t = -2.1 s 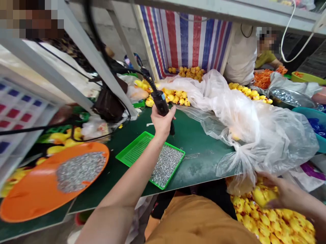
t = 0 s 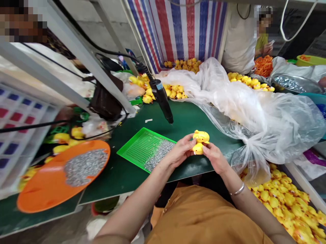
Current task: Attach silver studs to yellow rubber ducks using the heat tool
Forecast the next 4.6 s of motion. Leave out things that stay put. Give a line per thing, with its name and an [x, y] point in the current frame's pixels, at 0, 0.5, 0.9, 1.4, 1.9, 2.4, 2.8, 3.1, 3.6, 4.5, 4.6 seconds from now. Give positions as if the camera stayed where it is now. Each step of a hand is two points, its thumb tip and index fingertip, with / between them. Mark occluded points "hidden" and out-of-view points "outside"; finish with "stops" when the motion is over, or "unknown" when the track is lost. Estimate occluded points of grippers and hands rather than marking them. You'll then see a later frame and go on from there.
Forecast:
yellow toy duck: [200, 142] [191, 146] [203, 145] [203, 147] [201, 150] [199, 151] [200, 151] [203, 147] stops
left hand: [199, 140]/[202, 135] [186, 146]/[187, 137] [169, 154]/[170, 154] [168, 148]/[170, 147] [195, 148]/[197, 147] [195, 148]/[199, 147] [183, 147]/[183, 146] [171, 151]/[171, 154] [185, 150]/[185, 151] [198, 154]/[200, 150] [194, 147]/[191, 137]
right hand: [202, 147]/[199, 141] [187, 149]/[184, 146] [196, 145]/[196, 141] [195, 149]/[195, 141] [191, 156]/[193, 146] [190, 159]/[191, 150] [194, 155]/[194, 149] [196, 147]/[199, 144] stops

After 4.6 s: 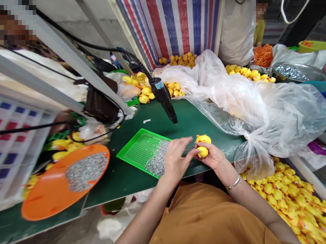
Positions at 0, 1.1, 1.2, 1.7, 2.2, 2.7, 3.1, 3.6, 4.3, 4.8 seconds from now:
black electric hand tool: [164, 98] [173, 122] [177, 123] [181, 125] [145, 128] [166, 133] [173, 136] [172, 129] [178, 132] [160, 100]
yellow toy duck: [203, 145] [203, 149] [203, 149] [202, 150] [207, 142] [206, 143] [207, 142] [205, 143] [204, 142] [283, 165]
left hand: [193, 146]/[189, 136] [195, 118]/[187, 114] [198, 119]/[190, 116] [204, 122]/[194, 122] [185, 117]/[172, 115] [195, 128]/[184, 123] [200, 128]/[189, 129] [199, 128]/[188, 127] [199, 128]/[187, 125] [175, 100]/[161, 99]
right hand: [196, 143]/[198, 142] [195, 148]/[196, 147] [195, 149]/[196, 148] [195, 152]/[194, 150] [199, 142]/[201, 141] [198, 143]/[199, 140] [199, 142]/[200, 140] [197, 142]/[201, 140] [196, 142]/[197, 138] [267, 166]/[266, 158]

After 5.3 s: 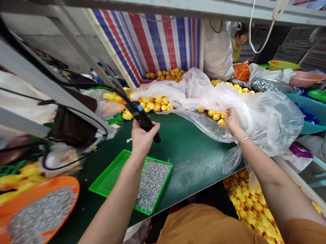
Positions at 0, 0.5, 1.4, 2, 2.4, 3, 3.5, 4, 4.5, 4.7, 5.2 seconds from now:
yellow toy duck: [223, 120] [219, 120] [207, 159] [188, 163] [198, 176] [187, 171] [187, 172] [186, 175] [193, 161] [192, 157] [191, 157]
large clear plastic bag: [239, 110] [233, 121] stops
left hand: [160, 124]/[148, 118] [160, 125]/[143, 118] [202, 160]/[200, 147] [192, 174]/[185, 145] [163, 174]/[163, 170] [157, 173]/[159, 171] [181, 172]/[184, 171] [171, 171]/[172, 168] [158, 176]/[159, 178] [159, 176]/[160, 179] [159, 176]/[160, 175]
right hand: [225, 118]/[226, 111] [219, 124]/[219, 115] [210, 154]/[209, 154] [201, 147]/[198, 147] [193, 186]/[184, 165] [180, 178]/[186, 158] [180, 191]/[190, 157] [181, 195]/[184, 164] [190, 160]/[190, 151] [189, 156]/[190, 147] [187, 157]/[190, 149]

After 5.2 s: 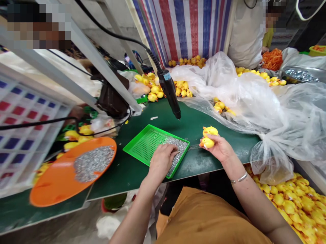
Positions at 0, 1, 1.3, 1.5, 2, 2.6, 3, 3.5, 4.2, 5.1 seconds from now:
yellow toy duck: [209, 137] [209, 138] [210, 138] [211, 139] [209, 140] [212, 142] [213, 144] [212, 144] [211, 146] [209, 143]
left hand: [177, 150]/[178, 151] [181, 146]/[182, 147] [199, 146]/[200, 146] [200, 146]/[200, 147] [198, 147]/[198, 149] [186, 131]/[186, 133] [192, 161]/[193, 165] [202, 149]/[202, 149] [205, 150]/[206, 149] [190, 100]/[179, 89]
right hand: [206, 135]/[208, 130] [205, 136]/[207, 130] [204, 137]/[211, 128] [204, 139]/[213, 129] [202, 142]/[211, 130] [208, 141]/[209, 134] [208, 142]/[208, 137] [208, 143]/[207, 136] [207, 144]/[206, 138] [201, 142]/[202, 137]

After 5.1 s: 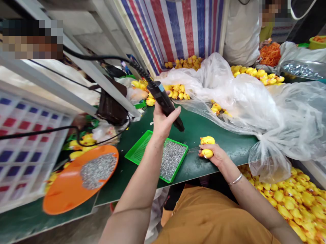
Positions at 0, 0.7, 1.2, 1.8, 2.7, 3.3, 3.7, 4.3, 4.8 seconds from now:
black electric hand tool: [166, 104] [177, 118] [182, 113] [185, 119] [170, 123] [177, 120] [180, 124] [173, 99] [159, 94]
yellow toy duck: [207, 146] [206, 147] [204, 146] [204, 151] [206, 142] [205, 139] [203, 139] [258, 166] hidden
left hand: [184, 108]/[173, 97] [198, 116]/[187, 113] [204, 111]/[194, 113] [209, 122]/[199, 120] [194, 119]/[183, 116] [199, 118]/[189, 119] [193, 120]/[182, 119] [187, 100]/[174, 99] [173, 112]/[158, 103]
right hand: [199, 146]/[200, 140] [198, 147]/[200, 146] [196, 146]/[194, 147] [195, 152]/[192, 152] [199, 140]/[201, 140] [197, 139]/[200, 133] [195, 139]/[198, 134] [254, 179]/[253, 157] [219, 112]/[217, 112]

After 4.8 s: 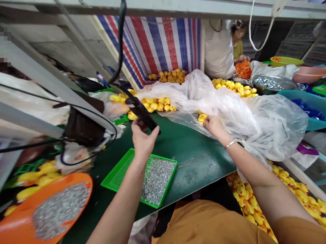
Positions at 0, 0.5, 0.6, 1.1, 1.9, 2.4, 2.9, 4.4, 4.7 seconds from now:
black electric hand tool: [142, 113] [149, 127] stops
yellow toy duck: [203, 119] [199, 126] [196, 138] [198, 159] [200, 168] [198, 172] [196, 162] [201, 158] [196, 158]
left hand: [158, 127]/[142, 119] [177, 139]/[172, 131] [188, 143]/[180, 128] [199, 165]/[195, 152] [159, 172]/[159, 174] [180, 171]/[185, 170] [188, 158]/[190, 156] [182, 174]/[184, 177] [188, 159]/[189, 160]
right hand: [205, 122]/[204, 122] [201, 135]/[198, 127] [200, 150]/[196, 142] [197, 173]/[201, 154] [194, 171]/[194, 167] [191, 177]/[190, 170] [190, 173]/[189, 163] [195, 164]/[195, 154] [193, 172]/[191, 160]

